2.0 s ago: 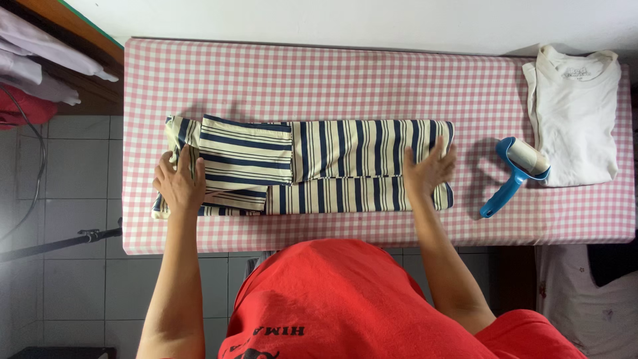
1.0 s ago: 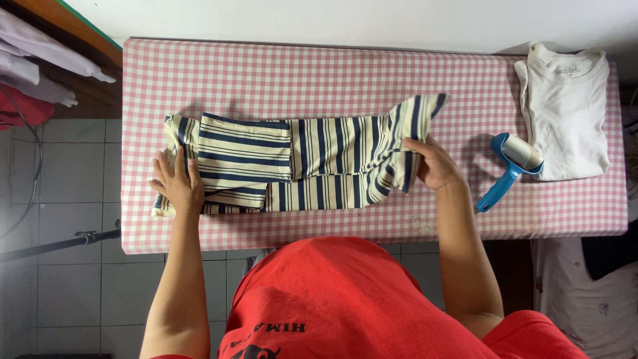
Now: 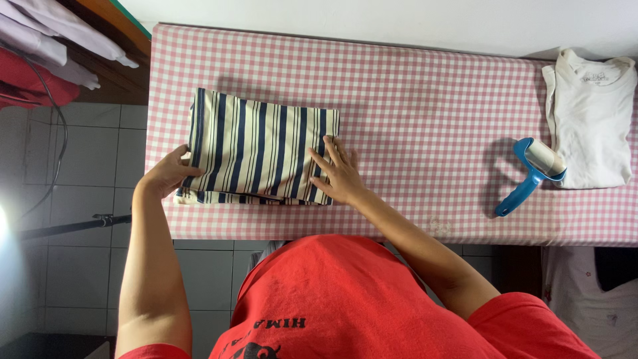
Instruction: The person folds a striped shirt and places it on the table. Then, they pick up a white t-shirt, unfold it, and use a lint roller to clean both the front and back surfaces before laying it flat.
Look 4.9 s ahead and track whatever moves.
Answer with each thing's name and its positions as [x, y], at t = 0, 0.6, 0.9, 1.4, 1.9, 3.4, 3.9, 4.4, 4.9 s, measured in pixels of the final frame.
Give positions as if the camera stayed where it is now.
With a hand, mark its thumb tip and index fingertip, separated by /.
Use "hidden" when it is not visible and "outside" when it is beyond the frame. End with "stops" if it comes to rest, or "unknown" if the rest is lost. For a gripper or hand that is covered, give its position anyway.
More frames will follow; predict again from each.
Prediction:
navy and cream striped shirt: [261, 150] [259, 152] [260, 155] [263, 155] [242, 157] outside outside outside outside
left hand: [204, 171]/[194, 151] [190, 187]/[181, 158] [261, 164]/[244, 139] [255, 167]/[231, 145] [249, 140]/[266, 144] [549, 120]/[568, 126] outside [604, 90]/[582, 96] [608, 110]/[589, 90]
right hand: [311, 182]/[310, 149] [296, 175]/[305, 130] [289, 204]/[287, 162] [315, 176]/[347, 148] [274, 176]/[262, 148] outside/[626, 197] outside [633, 163]/outside outside

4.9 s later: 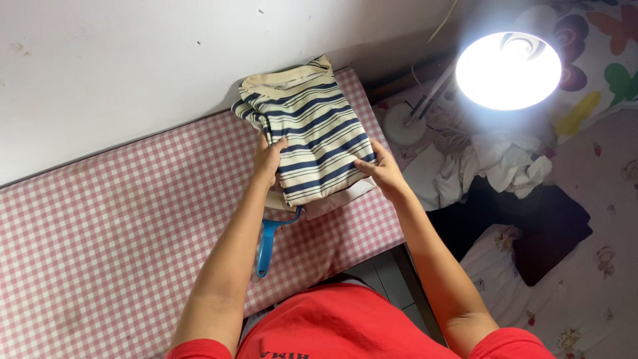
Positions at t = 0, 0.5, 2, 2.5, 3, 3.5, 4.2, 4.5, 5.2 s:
navy and cream striped shirt: [307, 135] [307, 137] [274, 136] stops
white t-shirt with butterfly print: [515, 165] [515, 165] [514, 169] [513, 177] [559, 202] [371, 221] [135, 299] [48, 343] outside
left hand: [286, 140]/[273, 127] [297, 160]/[267, 129] [467, 230]/[472, 219] [462, 230]/[465, 220] [509, 242]/[514, 183] [369, 202]/[397, 180] [4, 333]/[79, 223] outside outside
right hand: [355, 163]/[358, 141] [360, 188]/[372, 162] [496, 209]/[521, 178] [516, 195]/[515, 195] [583, 257]/[585, 256] [428, 273]/[440, 223] [179, 322]/[140, 228] [125, 324]/[92, 279] outside

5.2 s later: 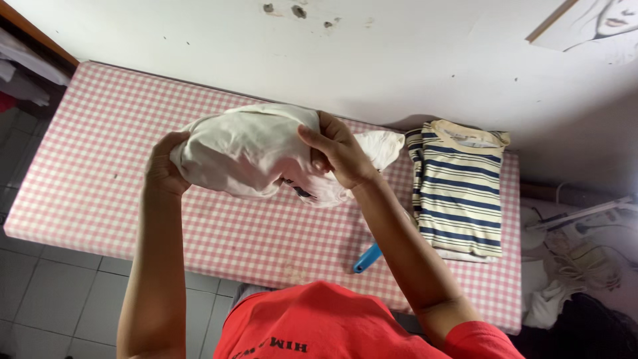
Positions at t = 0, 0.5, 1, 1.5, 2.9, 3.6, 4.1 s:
white t-shirt with butterfly print: [264, 155] [209, 163] [214, 168] [199, 150] [220, 168] [172, 146] [178, 145]
left hand: [184, 134]/[200, 132] [165, 126]/[157, 126] [190, 148]/[182, 141] [142, 111]/[172, 116] [220, 154]/[229, 151] [207, 125]/[210, 120] [182, 112]/[186, 108]
right hand: [303, 126]/[300, 131] [236, 153]/[248, 163] [254, 168]/[263, 182] [232, 193]/[244, 193] [262, 160]/[265, 162] [214, 65]/[212, 77] [201, 133]/[214, 130]

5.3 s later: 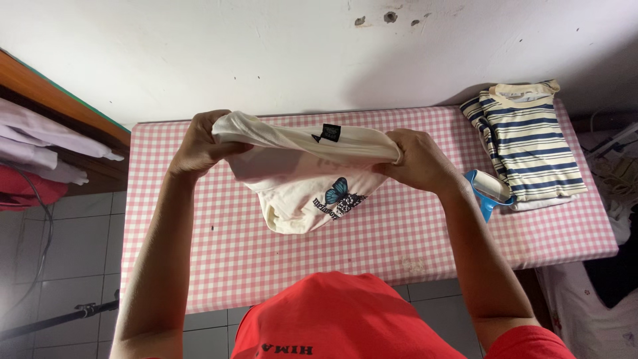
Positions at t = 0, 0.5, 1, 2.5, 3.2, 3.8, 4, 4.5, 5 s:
white t-shirt with butterfly print: [307, 172] [316, 154] [306, 152] [298, 132] [294, 169] [293, 166] [294, 163] [296, 159] [298, 156]
left hand: [250, 147]/[250, 130] [212, 127]/[205, 130] [188, 142]/[174, 144] [153, 91]/[148, 91] [225, 216]/[220, 221] [265, 207]/[270, 204] [273, 196]/[282, 199] [265, 181]/[261, 185] [277, 188]/[268, 181]
right hand: [373, 172]/[379, 148] [418, 130]/[409, 137] [442, 121]/[443, 119] [442, 52]/[445, 42] [357, 205]/[367, 183] [344, 203]/[340, 200] [336, 196]/[333, 193] [353, 173]/[345, 169] [353, 164]/[345, 161]

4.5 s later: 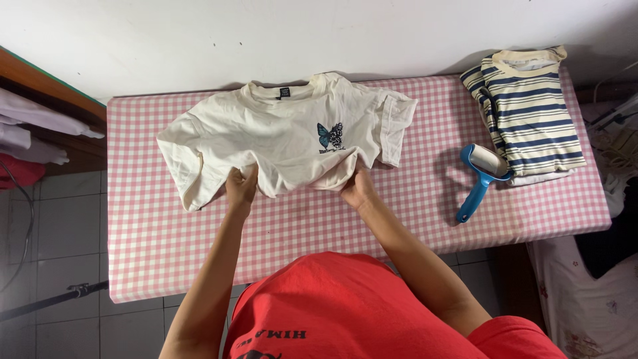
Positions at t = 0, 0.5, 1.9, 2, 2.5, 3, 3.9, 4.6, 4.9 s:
white t-shirt with butterfly print: [289, 140] [291, 137] [299, 169] [297, 172] [295, 178] [295, 172] [300, 174] stops
left hand: [256, 164]/[252, 169] [269, 173]/[259, 166] [211, 241]/[203, 243] [214, 241]/[201, 241] [198, 183]/[185, 179] [167, 163]/[180, 153] [168, 191]/[146, 178] [144, 198]/[154, 208] [149, 202]/[154, 214]
right hand: [351, 155]/[342, 150] [351, 145]/[342, 141] [394, 194]/[403, 171] [387, 199]/[393, 177] [379, 189]/[394, 161] [329, 170]/[333, 141] [297, 173]/[299, 147] [225, 161]/[207, 148] [189, 177]/[156, 172]

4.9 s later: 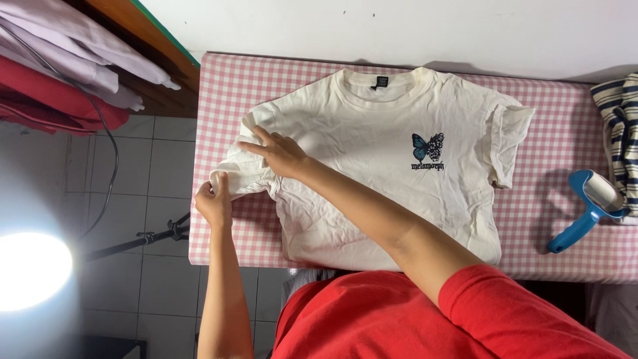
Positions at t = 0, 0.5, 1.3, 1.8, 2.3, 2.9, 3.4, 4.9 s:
left hand: [223, 174]/[223, 186] [212, 178]/[217, 183] [224, 184]/[201, 173] [324, 167]/[311, 142] [320, 168]/[308, 143] [355, 159]/[340, 135] [354, 159]/[339, 134] [312, 252]/[309, 234]
right hand: [268, 157]/[238, 146] [227, 134]/[210, 102] [302, 123]/[296, 105] [486, 148]/[522, 139] [514, 161]/[517, 130] [498, 153]/[506, 140] [569, 155]/[601, 115] [483, 233]/[475, 223]

